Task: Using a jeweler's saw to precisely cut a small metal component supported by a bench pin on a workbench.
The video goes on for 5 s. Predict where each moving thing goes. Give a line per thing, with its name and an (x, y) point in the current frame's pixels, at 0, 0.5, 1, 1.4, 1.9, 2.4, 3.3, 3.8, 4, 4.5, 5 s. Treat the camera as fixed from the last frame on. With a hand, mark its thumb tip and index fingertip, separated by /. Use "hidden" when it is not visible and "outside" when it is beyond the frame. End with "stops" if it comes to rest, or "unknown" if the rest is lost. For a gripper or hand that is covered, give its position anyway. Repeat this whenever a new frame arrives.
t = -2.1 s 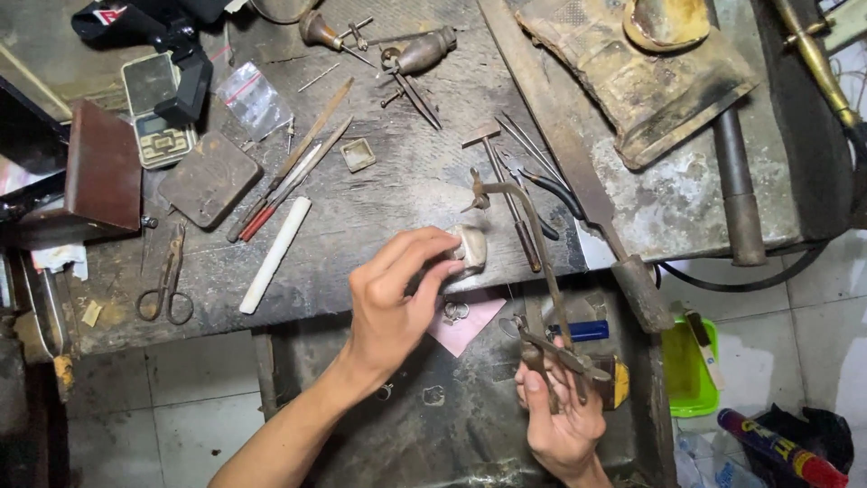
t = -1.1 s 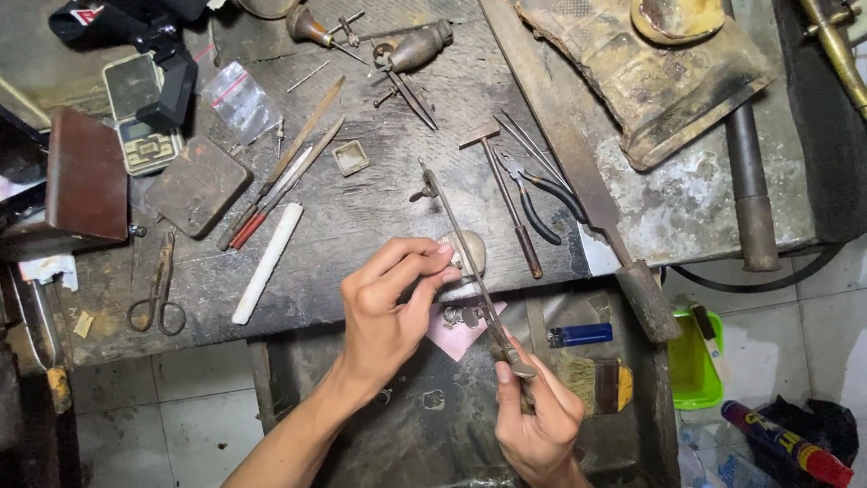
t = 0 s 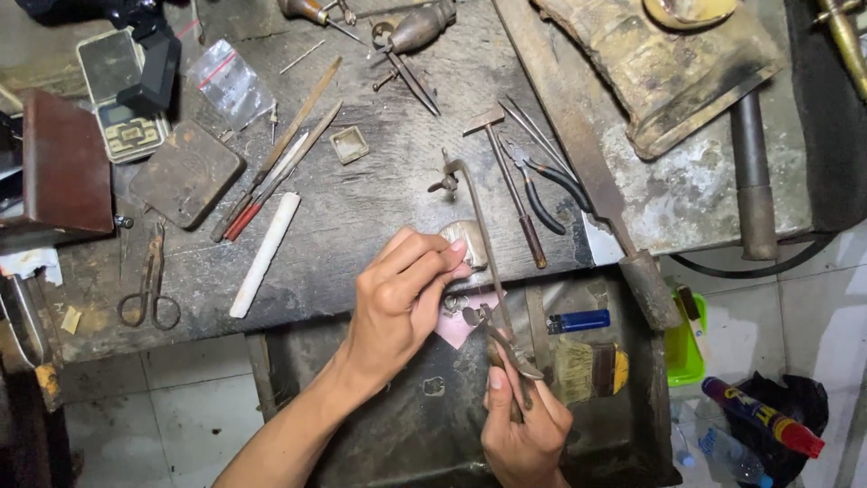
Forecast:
jeweler's saw: (496, 282) (501, 309) (514, 314) (510, 310) (497, 269) (498, 298) (504, 295) (497, 270) (512, 315) (501, 286) (501, 293)
left hand: (466, 262)/(461, 272) (466, 262)/(459, 277) (464, 262)/(461, 275) (465, 262)/(464, 272) (463, 266)/(465, 271) (464, 263)/(463, 269) (464, 261)/(458, 278) (464, 260)/(459, 268) (466, 261)/(460, 271) (462, 259)/(459, 251) (460, 261)/(458, 259)
right hand: (499, 371)/(499, 346) (502, 390)/(499, 369) (520, 403)/(518, 378) (518, 401)/(513, 373) (498, 375)/(501, 341) (508, 392)/(502, 368) (505, 388)/(506, 363) (500, 372)/(501, 343) (513, 402)/(511, 377) (504, 381)/(508, 354) (512, 383)/(515, 355)

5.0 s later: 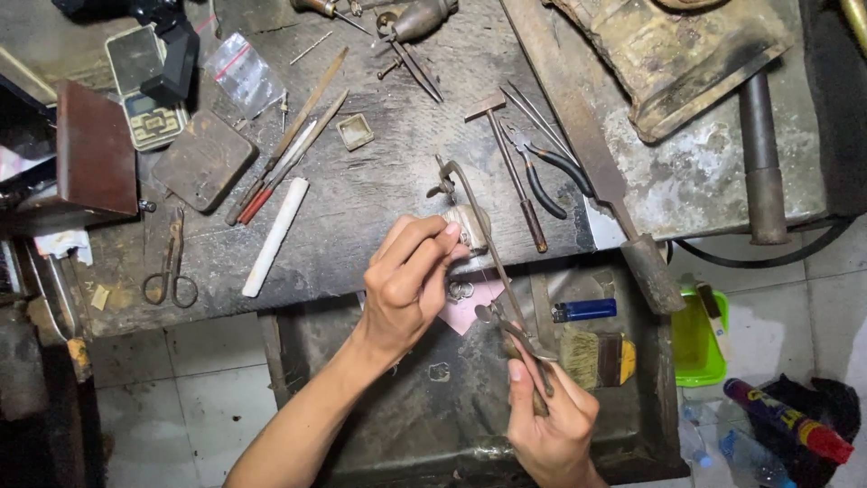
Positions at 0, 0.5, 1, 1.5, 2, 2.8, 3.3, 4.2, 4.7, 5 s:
jeweler's saw: (503, 277) (494, 260) (506, 284) (507, 279) (510, 290) (567, 279) (583, 279) (415, 343) (575, 272) (586, 265)
white wax candle stick: (275, 237) (275, 237) (275, 237) (275, 237) (275, 237) (275, 237) (275, 237) (339, 297) (241, 245) (241, 245)
small silver ring: (458, 237) (461, 237) (460, 235) (462, 235) (460, 235) (458, 237) (382, 247) (382, 247) (427, 243) (456, 240)
left hand: (460, 243)/(457, 241) (461, 243)/(456, 243) (456, 239)/(456, 242) (458, 237)/(456, 244) (462, 240)/(455, 243) (454, 246)/(450, 225) (348, 263)/(344, 246) (306, 343)/(320, 339) (389, 260)/(398, 242) (460, 251)/(451, 242)
right hand: (512, 365)/(515, 337) (513, 351)/(513, 325) (521, 368)/(520, 342) (523, 361)/(527, 336) (529, 370)/(530, 358) (567, 373)/(576, 358) (556, 399)/(583, 357) (443, 417)/(446, 392) (518, 389)/(543, 354) (521, 395)/(559, 340)

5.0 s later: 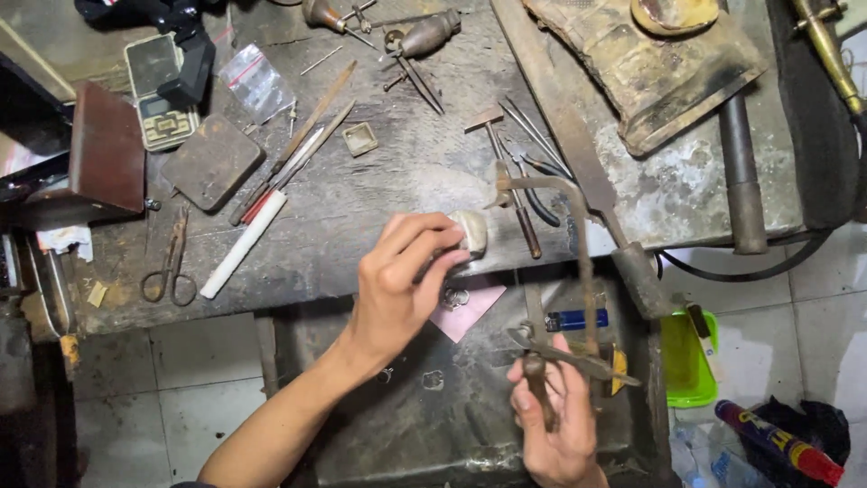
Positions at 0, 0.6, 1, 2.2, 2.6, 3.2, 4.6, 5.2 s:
jeweler's saw: (585, 268) (523, 256) (508, 252) (518, 283) (516, 275) (503, 245) (542, 288) (519, 257)
right hand: (522, 396)/(560, 342) (526, 353)/(529, 330) (512, 344)/(514, 320) (525, 361)/(530, 337) (521, 358)/(527, 329) (512, 333)/(519, 304) (543, 385)/(552, 365) (525, 358)/(534, 332)

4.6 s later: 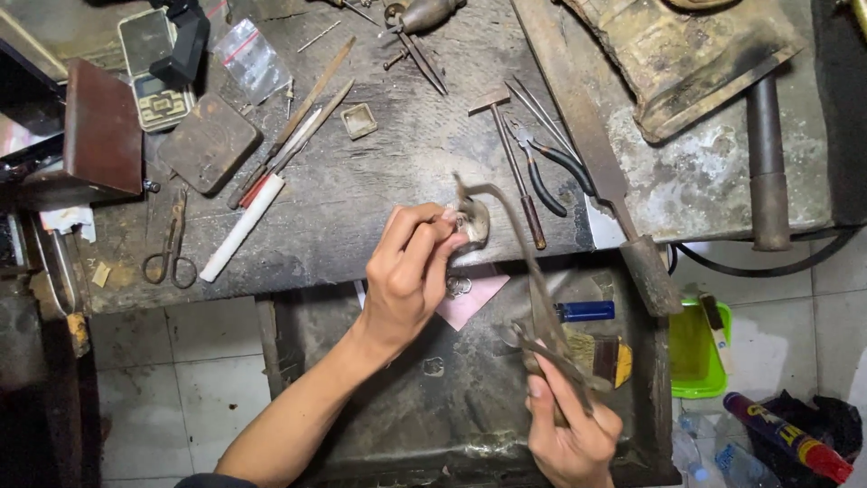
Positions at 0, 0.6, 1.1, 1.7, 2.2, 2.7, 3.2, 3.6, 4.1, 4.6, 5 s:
jeweler's saw: (538, 282) (516, 249) (498, 224) (497, 222) (514, 226) (490, 266) (451, 261) (457, 274) (469, 277) (462, 241) (465, 239)
small silver ring: (458, 224) (453, 227) (455, 223) (456, 221) (432, 210) (428, 226) stops
left hand: (459, 233)/(447, 234) (448, 233)/(448, 223) (452, 230)/(451, 211) (447, 224)/(452, 222) (431, 218)/(431, 199) (426, 230)/(426, 225) (418, 233)/(422, 231) (420, 231)/(424, 229) (420, 229)/(421, 233) stops
right hand: (534, 380)/(545, 361) (517, 353)/(527, 327) (499, 331)/(505, 310) (500, 329)/(508, 307) (509, 331)/(518, 313) (479, 357)/(490, 347) (458, 342)/(466, 347) (451, 358)/(455, 347) (459, 360)/(466, 341) (457, 334)/(462, 304) (459, 334)/(462, 305)

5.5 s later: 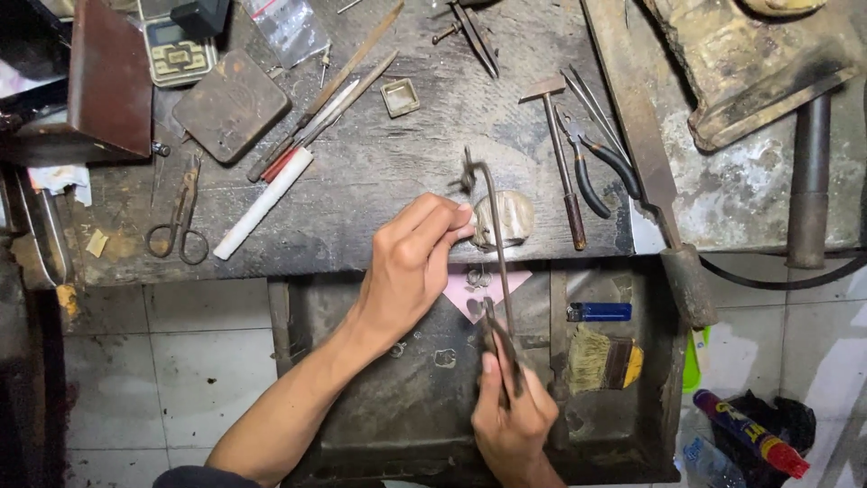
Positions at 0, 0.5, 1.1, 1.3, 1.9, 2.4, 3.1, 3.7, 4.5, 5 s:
jeweler's saw: (503, 278) (508, 259) (505, 287) (506, 241) (509, 281) (508, 257) (507, 259) (507, 255) (511, 283) (510, 265)
right hand: (488, 359)/(497, 337) (485, 345)/(496, 318) (489, 361)/(498, 339) (487, 331)/(496, 302) (488, 352)/(500, 327) (482, 340)/(493, 314) (479, 346)/(492, 319) (485, 337)/(498, 307) (488, 367)/(498, 337) (489, 349)/(498, 318)

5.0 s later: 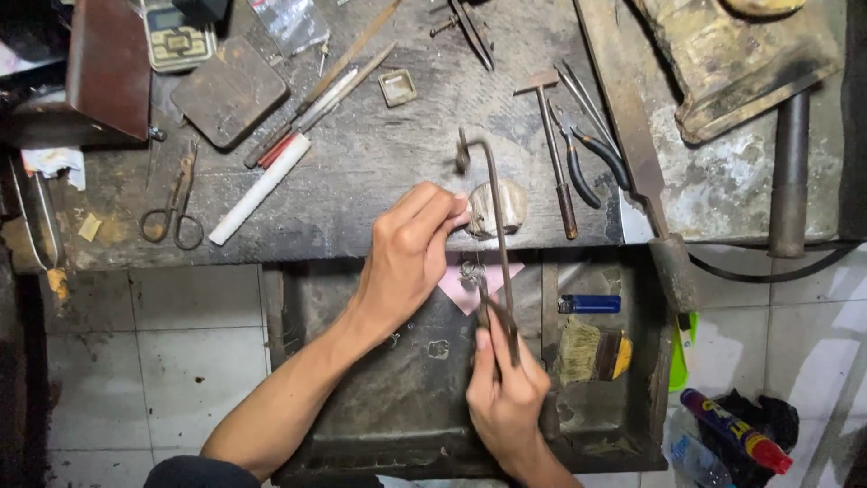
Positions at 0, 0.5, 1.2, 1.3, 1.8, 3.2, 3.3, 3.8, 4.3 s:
jeweler's saw: (503, 255) (504, 281) (501, 280) (505, 263) (510, 279) (540, 258) (517, 271) (480, 277) (550, 257)
white wax candle stick: (260, 190) (260, 190) (260, 190) (260, 190) (260, 190) (345, 232) (393, 268) (396, 281) (295, 174)
small silver ring: (470, 209) (469, 209) (468, 208) (469, 209) (469, 209) (440, 213) stops
left hand: (457, 209)/(450, 230) (452, 209)/(452, 228) (456, 211)/(453, 230) (456, 211)/(455, 227) (455, 210)/(447, 236) (315, 264)/(317, 231) (361, 302)/(373, 264) (374, 303)/(400, 275) (413, 235)/(402, 196)
right hand: (482, 337)/(490, 306) (483, 355)/(492, 329) (478, 348)/(490, 321) (479, 339)/(491, 309) (487, 354)/(498, 332) (487, 349)/(507, 331) (484, 354)/(503, 335) (470, 354)/(488, 334) (495, 349)/(516, 329)

